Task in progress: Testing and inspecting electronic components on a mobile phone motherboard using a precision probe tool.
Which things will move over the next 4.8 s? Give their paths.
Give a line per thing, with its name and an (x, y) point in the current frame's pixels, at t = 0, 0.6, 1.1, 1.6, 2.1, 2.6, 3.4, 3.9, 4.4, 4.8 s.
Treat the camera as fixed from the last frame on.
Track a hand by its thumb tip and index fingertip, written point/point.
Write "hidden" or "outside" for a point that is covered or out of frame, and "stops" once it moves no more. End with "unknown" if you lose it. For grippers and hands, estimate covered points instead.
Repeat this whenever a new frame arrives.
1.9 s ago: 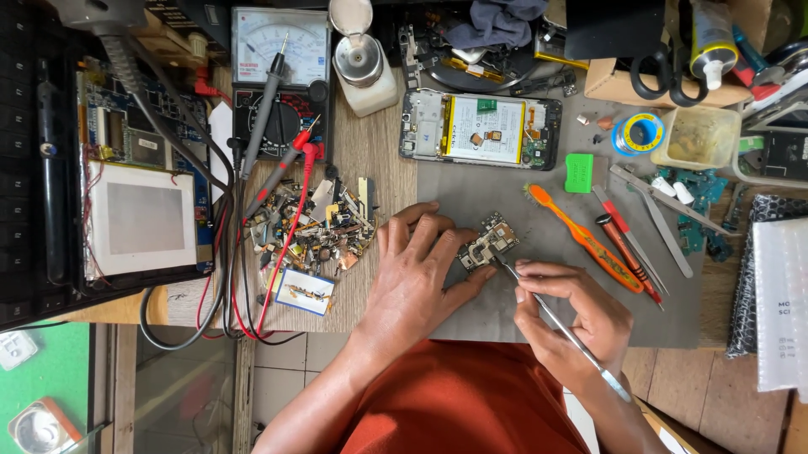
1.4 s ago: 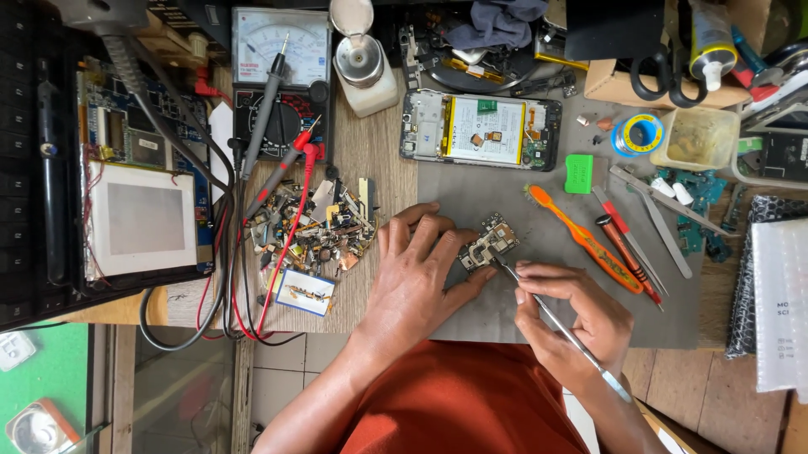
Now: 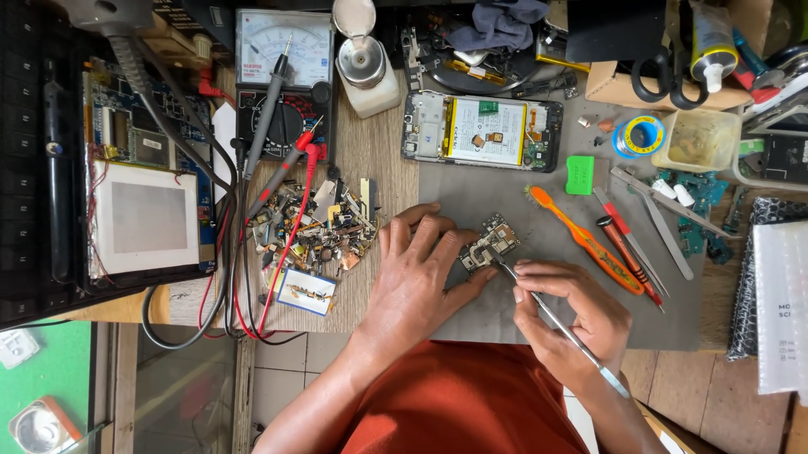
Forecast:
left hand: (493, 266)/(475, 235) (493, 267)/(473, 237) (495, 268)/(474, 237) (496, 289)/(467, 238) (486, 297)/(483, 237) (501, 290)/(476, 226) stops
right hand: (518, 282)/(519, 282) (520, 285)/(521, 285) (526, 284)/(526, 285) (535, 283)/(536, 285) (536, 286)/(535, 287) (519, 289)/(522, 289) stops

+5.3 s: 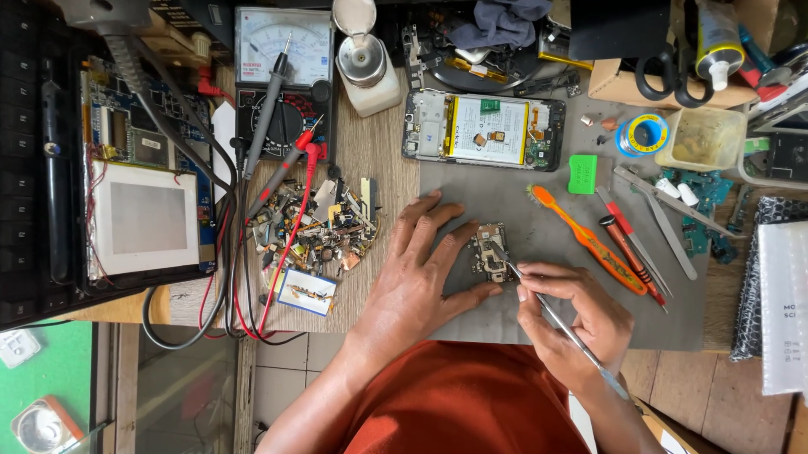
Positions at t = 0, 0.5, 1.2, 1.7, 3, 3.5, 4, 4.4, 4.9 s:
slim metal precision probe tool: (559, 322) (560, 322) (561, 319) (585, 327) (572, 342) stops
left hand: (500, 288)/(476, 229) (499, 286)/(476, 228) (499, 289)/(478, 231) (500, 283)/(474, 238) (503, 275)/(498, 240) stops
right hand: (520, 283)/(523, 282) (521, 283)/(523, 282) (519, 283)/(525, 280) (542, 286)/(552, 287) (540, 299)/(541, 299) stops

